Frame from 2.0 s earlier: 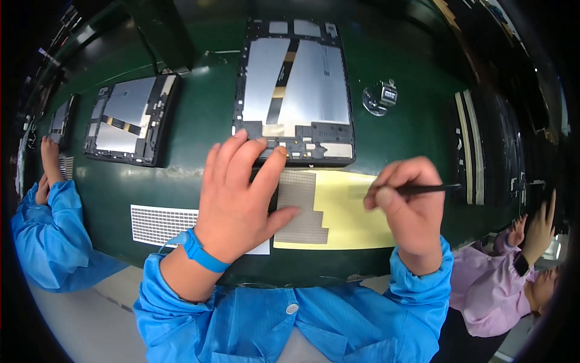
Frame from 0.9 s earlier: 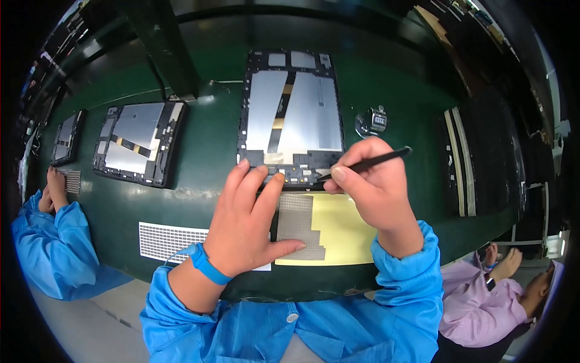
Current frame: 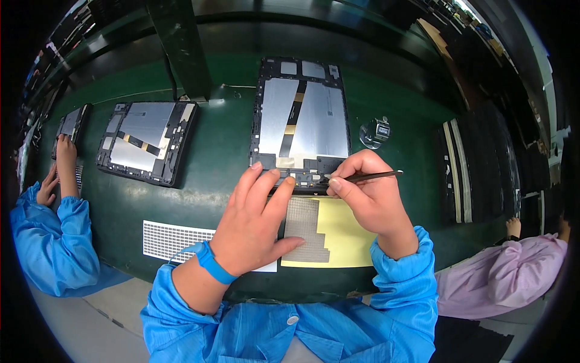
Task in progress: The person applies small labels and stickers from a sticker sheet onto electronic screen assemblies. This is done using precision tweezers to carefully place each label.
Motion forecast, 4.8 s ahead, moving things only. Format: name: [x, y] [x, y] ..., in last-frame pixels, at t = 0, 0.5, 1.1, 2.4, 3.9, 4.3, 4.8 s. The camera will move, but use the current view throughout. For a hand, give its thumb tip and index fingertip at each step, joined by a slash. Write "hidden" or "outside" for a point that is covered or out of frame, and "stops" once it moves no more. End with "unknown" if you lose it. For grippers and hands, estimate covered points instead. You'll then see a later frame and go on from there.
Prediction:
black precision tweezers: [362, 177] [298, 233] [295, 237] [368, 176] [398, 155] [367, 165] [406, 183]
left hand: [293, 239]/[293, 182] [247, 234]/[242, 221] [247, 236]/[243, 223] [258, 223]/[246, 207] [263, 197]/[249, 165] [268, 173]/[261, 149] [279, 233]/[274, 177]
right hand: [333, 185]/[340, 176] [281, 249]/[287, 236] [273, 244]/[277, 236] [338, 183]/[346, 177] [380, 143]/[379, 137] [348, 158]/[356, 149] [374, 186]/[400, 172]

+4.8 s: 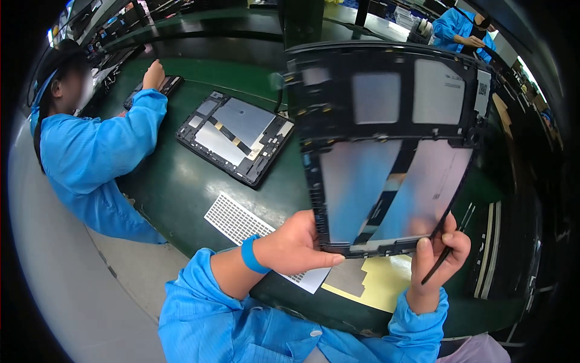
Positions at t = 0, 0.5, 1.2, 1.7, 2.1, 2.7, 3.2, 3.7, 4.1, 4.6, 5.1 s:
black precision tweezers: [448, 247] [427, 230] [412, 229] [405, 230] [403, 226] [406, 225] [402, 211] [401, 213] [402, 212] [401, 213] [437, 241]
tablet screen assembly with flex cable: [391, 168] [241, 89] [228, 125] [247, 142] [247, 142] hidden hidden hidden hidden hidden hidden
left hand: [338, 258]/[351, 211] [258, 192]/[266, 150] [229, 149]/[234, 142] [226, 157]/[225, 181] [280, 255]/[280, 235] [327, 230]/[338, 193] [319, 227]/[331, 189] [320, 228]/[330, 189] [321, 228]/[330, 190] [319, 229]/[330, 191] [342, 272]/[356, 254]
right hand: [423, 243]/[446, 237] [416, 215]/[424, 208] [401, 214]/[410, 206] [394, 216]/[404, 208] [393, 214]/[403, 207] [393, 217]/[402, 209] [390, 215]/[395, 203] [392, 212]/[395, 202] [394, 212]/[398, 201] [396, 213]/[399, 201] [427, 232]/[419, 220]

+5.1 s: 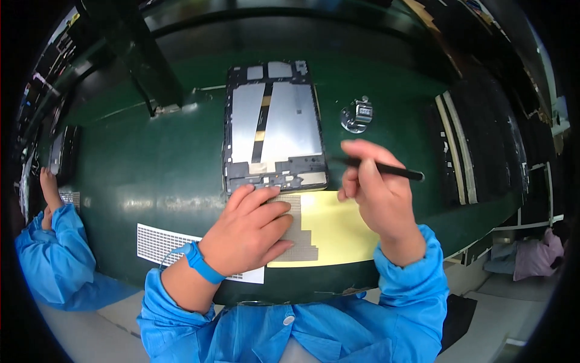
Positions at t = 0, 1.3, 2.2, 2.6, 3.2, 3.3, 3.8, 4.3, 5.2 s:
black precision tweezers: [379, 168] [357, 188] [311, 166] [312, 175] [350, 228] [350, 228] [347, 174] [330, 161] [362, 152]
left hand: [286, 244]/[290, 219] [269, 223]/[270, 205] [262, 213]/[259, 195] [269, 220]/[270, 192] [274, 240]/[268, 188] [275, 240]/[268, 188] [276, 240]/[268, 189] [274, 240]/[268, 190] [247, 200]/[232, 161]
right hand: [359, 161]/[344, 151] [336, 193]/[343, 185] [288, 176]/[294, 168] [289, 183]/[295, 176] [334, 234]/[340, 228] [333, 236]/[338, 230] [326, 180]/[333, 172] [308, 169]/[315, 164] [340, 142]/[337, 135]

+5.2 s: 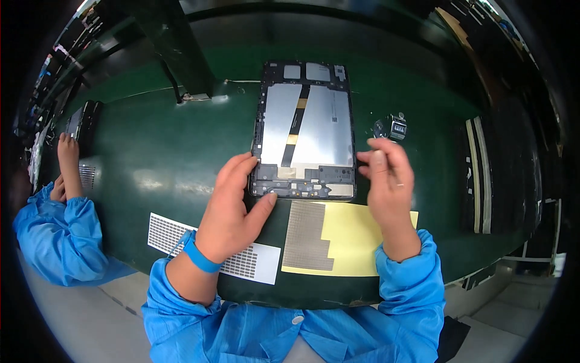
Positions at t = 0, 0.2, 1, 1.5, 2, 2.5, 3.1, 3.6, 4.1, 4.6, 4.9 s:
black precision tweezers: [391, 168] [376, 173] [295, 244] [299, 248] [302, 253] [298, 260] [300, 253] [300, 256] [362, 201] [358, 195] [356, 204]
left hand: [271, 201]/[260, 160] [271, 196]/[258, 157] [252, 246]/[243, 235] [255, 246]/[242, 236] [256, 245]/[244, 236] unknown
right hand: [371, 155]/[369, 146] [363, 160]/[360, 150] [273, 253]/[280, 244] [277, 254]/[281, 247] [278, 258]/[282, 255] [276, 262]/[278, 256] [280, 258]/[285, 251] [279, 263]/[280, 256] [331, 207]/[340, 201] [328, 201]/[335, 193] [326, 206]/[335, 199]

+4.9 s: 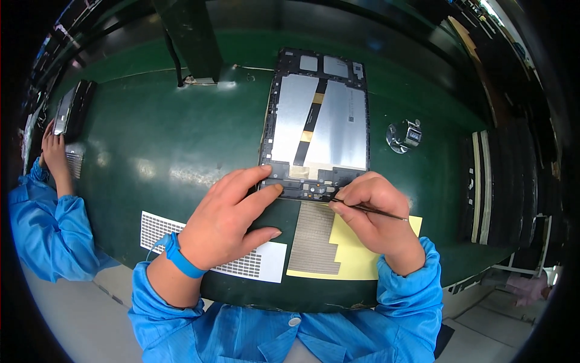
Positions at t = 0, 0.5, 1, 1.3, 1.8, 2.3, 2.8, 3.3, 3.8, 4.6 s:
black precision tweezers: [367, 209] [398, 174] [391, 179] [398, 178] [368, 186] [361, 194] [330, 222] [484, 280] hidden hidden
tablet screen assembly with flex cable: [318, 123] [318, 123] [316, 131] [296, 162] [150, 165] [132, 120] stops
stack of black and beige screen assemblies: [486, 187] [486, 187] [486, 187] [486, 187] [486, 187] [486, 187] [486, 187] [486, 187] [486, 187] [458, 212]
left hand: [270, 233]/[277, 189] [270, 224]/[276, 180] [278, 167]/[263, 147] [277, 220]/[279, 181] [135, 215]/[141, 187] [129, 168]/[117, 164] [170, 186]/[154, 162] [277, 249]/[284, 207] [293, 265]/[304, 222] [447, 202]/[428, 187]
right hand: [336, 209]/[346, 203] [375, 170]/[385, 162] [361, 170]/[376, 154] [374, 185]/[386, 160] [342, 192]/[352, 172] [333, 198]/[341, 179] [328, 228]/[327, 219] [494, 269]/[494, 265] [487, 231]/[484, 228] [475, 233]/[475, 221]

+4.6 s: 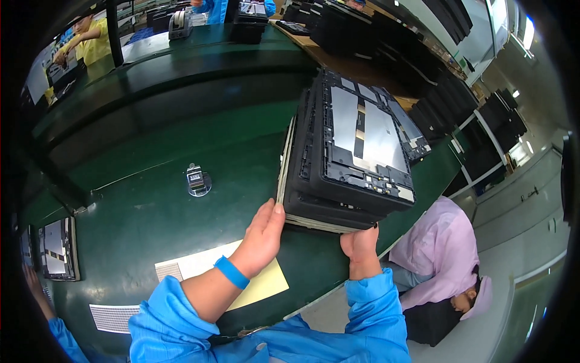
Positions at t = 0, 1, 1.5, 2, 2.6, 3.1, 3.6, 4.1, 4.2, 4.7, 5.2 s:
black precision tweezers: hidden hidden hidden hidden [241, 262] [237, 274] [227, 231] [222, 193] [218, 195] [234, 235] [258, 282]
stack of black screen assemblies: [361, 141] [352, 140] [316, 128] [117, 212] [125, 215] stops
stack of black and beige screen assemblies: [317, 204] [326, 164] stops
left hand: [279, 208]/[273, 203] [339, 183]/[293, 154] [249, 250]/[228, 154] [98, 257]/[101, 232] [94, 285]/[79, 272] [208, 323]/[203, 299] stops
right hand: [366, 206]/[360, 194] [419, 170]/[399, 158] [426, 204]/[402, 161] [158, 233]/[166, 214] [237, 267]/[220, 256] [223, 286]/[227, 277] [220, 192]/[212, 162] [213, 201]/[209, 165] [211, 200]/[208, 164] [213, 199]/[216, 168] [244, 282]/[245, 277]

